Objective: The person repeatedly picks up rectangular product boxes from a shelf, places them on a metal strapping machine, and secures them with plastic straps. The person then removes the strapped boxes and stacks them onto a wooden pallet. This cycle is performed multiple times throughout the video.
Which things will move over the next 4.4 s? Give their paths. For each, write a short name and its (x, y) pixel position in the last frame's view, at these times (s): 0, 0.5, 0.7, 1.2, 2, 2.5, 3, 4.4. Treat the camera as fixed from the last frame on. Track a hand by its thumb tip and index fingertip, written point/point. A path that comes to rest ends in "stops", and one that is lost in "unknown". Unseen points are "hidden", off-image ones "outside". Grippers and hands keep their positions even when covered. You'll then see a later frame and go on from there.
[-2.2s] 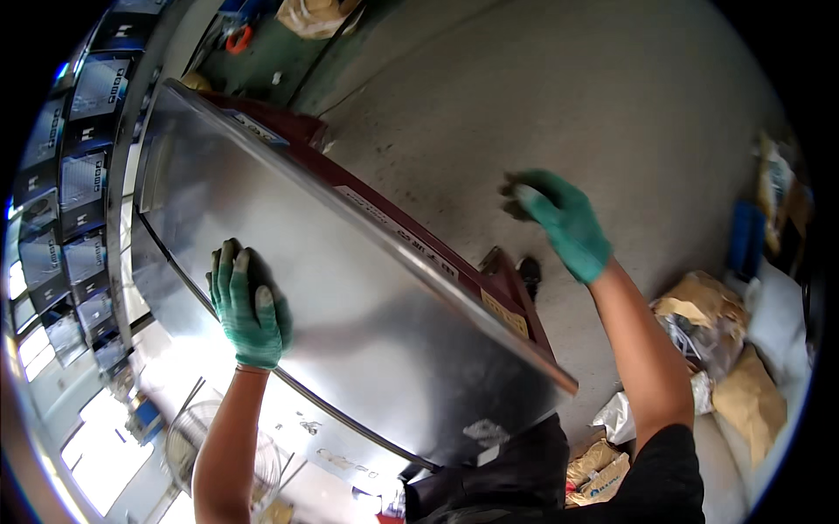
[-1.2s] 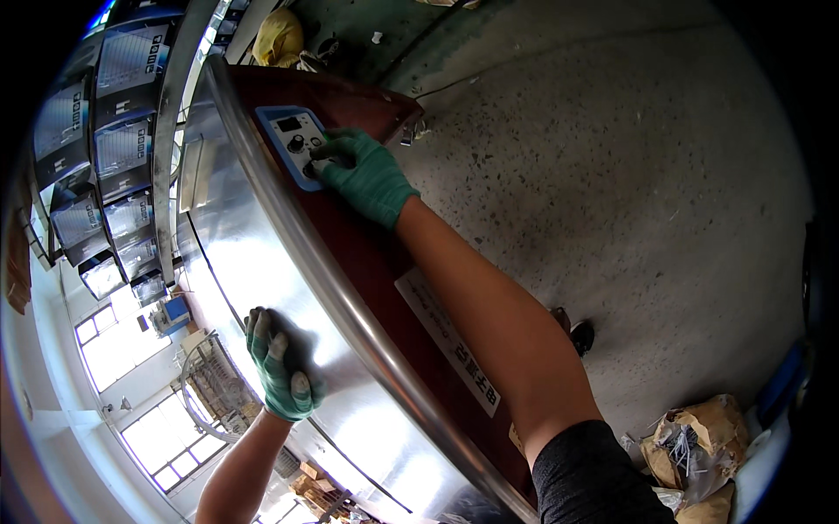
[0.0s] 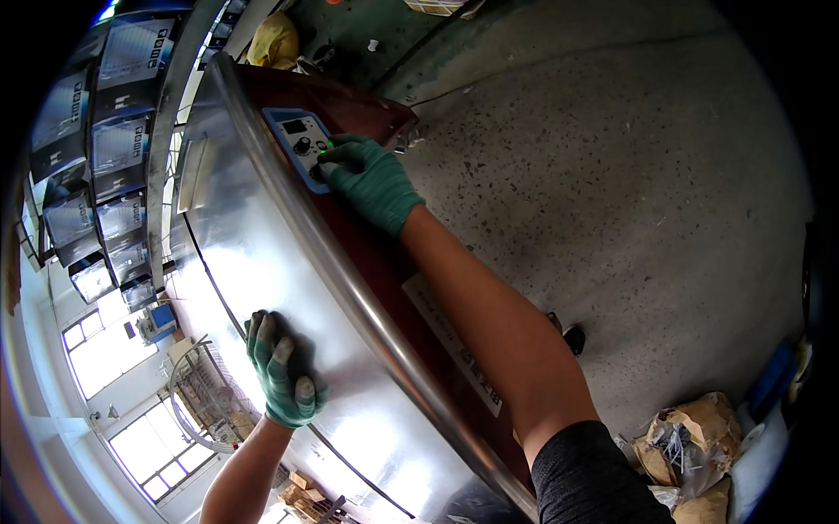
blue and white pump box: hidden hidden hidden (73, 202) (73, 202) (110, 146) (114, 176) (200, 354)
left hand: (304, 375)/(289, 336) (321, 358)/(306, 324) (329, 353)/(310, 315) (306, 469)/(305, 455) (184, 378)/(183, 367) (66, 171)/(66, 162) (77, 153)/(87, 144) (162, 347)/(184, 302)
right hand: (324, 169)/(324, 157) (487, 252)/(469, 232) (525, 471)/(519, 446) (394, 491)/(380, 469) (384, 466)/(403, 452) (103, 265)/(122, 231) (90, 196)/(122, 168) (206, 399)/(235, 394)

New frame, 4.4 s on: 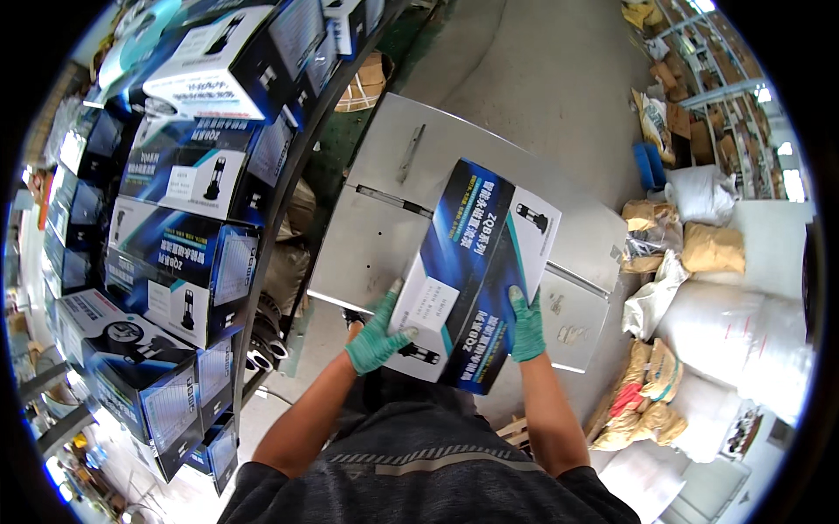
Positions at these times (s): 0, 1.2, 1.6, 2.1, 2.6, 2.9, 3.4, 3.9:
blue and white pump box: (472, 278) (455, 285) (450, 289) (474, 295) (478, 293) (494, 305) (534, 351) (440, 286)
white plastic strap: (574, 279) (574, 279) (574, 279) (575, 286) (548, 272) (608, 291) (522, 271) (394, 197)
left hand: (419, 333)/(401, 286) (373, 309)/(329, 263) (375, 285)/(361, 253) (433, 302)/(432, 270) (429, 300)/(427, 269) (439, 306)/(448, 280) (467, 214)/(480, 192) (419, 216)/(433, 208)
right hand: (513, 287)/(518, 267) (503, 297)/(505, 284) (531, 287)/(536, 279) (531, 278)/(533, 266) (606, 291)/(606, 290) (648, 299)/(653, 295) (569, 236)/(568, 193) (530, 239)/(520, 232)

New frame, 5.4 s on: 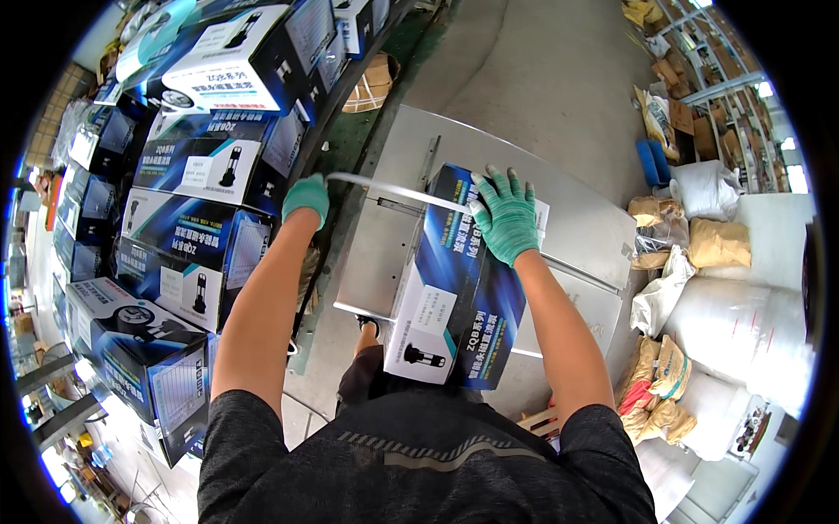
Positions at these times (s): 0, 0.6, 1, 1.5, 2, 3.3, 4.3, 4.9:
blue and white pump box: (465, 282) (466, 279) (463, 279) (468, 279) (449, 280) (465, 183) (499, 190) (504, 189)
white plastic strap: (406, 193) (417, 194) (434, 197) (456, 205) (471, 209) (507, 122) (531, 129) (531, 127)
white plastic strap: hidden hidden hidden hidden (578, 272) (578, 272) (604, 268) (421, 197)
left hand: (322, 182)/(318, 184) (363, 186)/(365, 184) (400, 201)/(401, 198) (412, 232)/(418, 213) (364, 321)/(362, 310) (377, 220)/(396, 231) (445, 232)/(438, 206) (388, 191)/(400, 177)
right hand: (476, 203)/(478, 174) (481, 206)/(486, 178) (480, 205)/(483, 178) (488, 200)/(485, 176) (534, 217)/(547, 200) (487, 263)/(484, 249) (674, 295)/(677, 289) (561, 212)/(572, 199)

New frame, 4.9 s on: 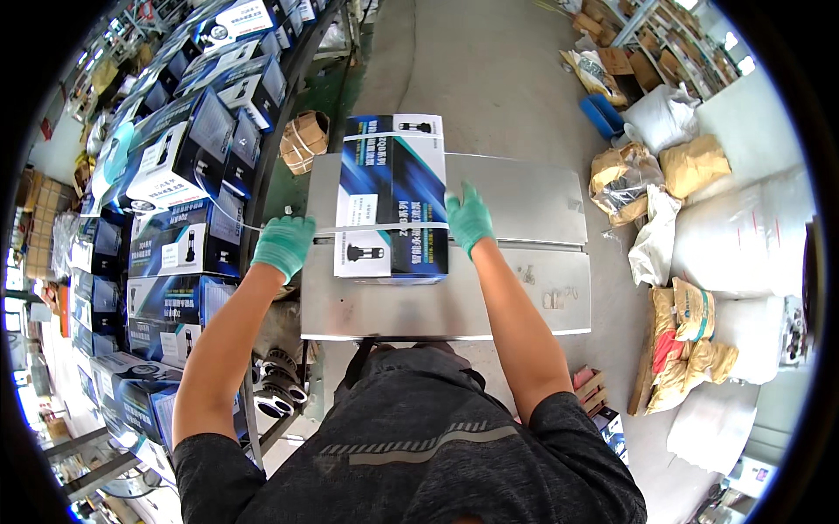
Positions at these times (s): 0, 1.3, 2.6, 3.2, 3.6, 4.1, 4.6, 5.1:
blue and white pump box: (391, 196) (380, 200) (382, 198) (379, 196) (383, 194) (388, 201) (459, 288) (465, 335)
white plastic strap: (391, 135) (381, 138) (386, 139) (382, 139) (384, 136) (381, 139) (498, 274) (474, 332)
white plastic strap: (328, 231) (342, 225) (390, 233) (390, 234) (385, 234) (377, 243) (385, 289) (398, 284)
left hand: (300, 236)/(307, 221) (291, 240)/(298, 235) (340, 245)/(344, 233) (346, 242)/(340, 233) (343, 242)/(328, 232) (327, 248)/(315, 238) (361, 221)/(364, 222) (415, 229)/(435, 248)
right hand: (448, 194)/(461, 177) (438, 210)/(457, 205) (442, 211)/(457, 207) (431, 212)/(447, 212) (420, 186)/(442, 165) (395, 135)/(414, 125) (527, 310)/(522, 311) (497, 357)/(473, 350)

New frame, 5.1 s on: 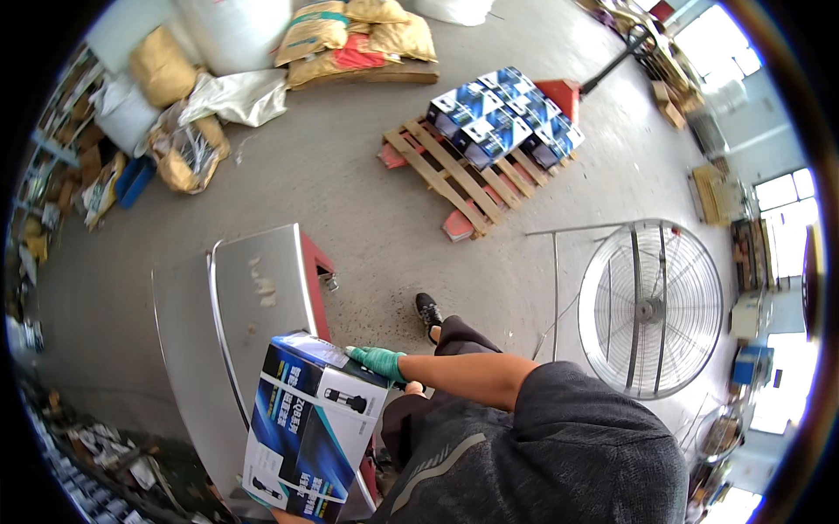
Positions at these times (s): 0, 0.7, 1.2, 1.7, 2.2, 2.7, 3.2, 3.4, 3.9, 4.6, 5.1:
blue and white pump box: (312, 430) (510, 166) (530, 157) (528, 157) (531, 148) (525, 151) (525, 151) (525, 151) hidden hidden hidden
white plastic strap: (315, 400) (485, 178) (549, 177) (530, 166) (534, 156) (537, 156) hidden hidden hidden hidden hidden
white plastic strap: (291, 482) (414, 235) (487, 200) (503, 193) (508, 185) (515, 185) hidden hidden hidden hidden hidden
left hand: (240, 478)/(251, 448) (353, 202)/(382, 203) (451, 162)/(468, 172) (476, 163)/(481, 168) (490, 169)/(479, 168) (429, 192)/(418, 195) (452, 396)/(450, 395) (476, 424)/(467, 430) outside outside outside
right hand: (344, 347)/(348, 365) (538, 166)/(522, 172) (577, 195)/(568, 194) (553, 176)/(543, 174) (546, 178)/(534, 177) (579, 235)/(575, 245) (514, 155)/(508, 161) (471, 160)/(467, 168) (413, 258)/(419, 261) outside (373, 496)/(389, 502)

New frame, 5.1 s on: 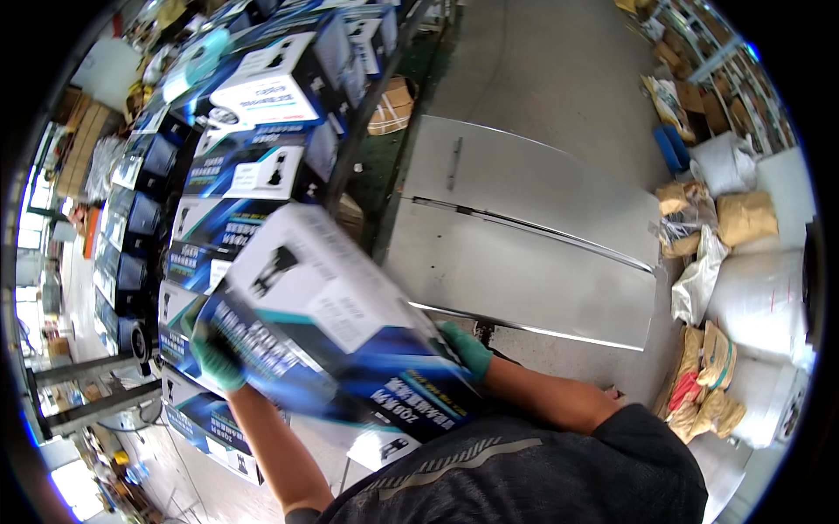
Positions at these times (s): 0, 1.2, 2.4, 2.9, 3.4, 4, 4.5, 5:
blue and white pump box: (334, 341) (483, 251) (502, 256) (502, 256) (502, 256) (500, 255) (497, 252) (494, 250)
white plastic strap: (564, 236) (564, 236) (578, 247) (679, 176) (416, 167) (436, 117) (438, 174) (432, 166)
left hand: (199, 323)/(205, 300) (425, 319)/(430, 280) (371, 330)/(363, 309) (566, 263)/(586, 250) (376, 147)/(387, 133) (325, 110)/(317, 111) (376, 176)/(382, 177) (390, 185)/(396, 184)
right hand: (440, 324)/(423, 335) (544, 246)/(549, 237) (612, 264)/(608, 249) (631, 183)/(628, 171) (595, 177)/(613, 166) (540, 194)/(567, 196) (546, 199)/(572, 198) (549, 201)/(573, 199)

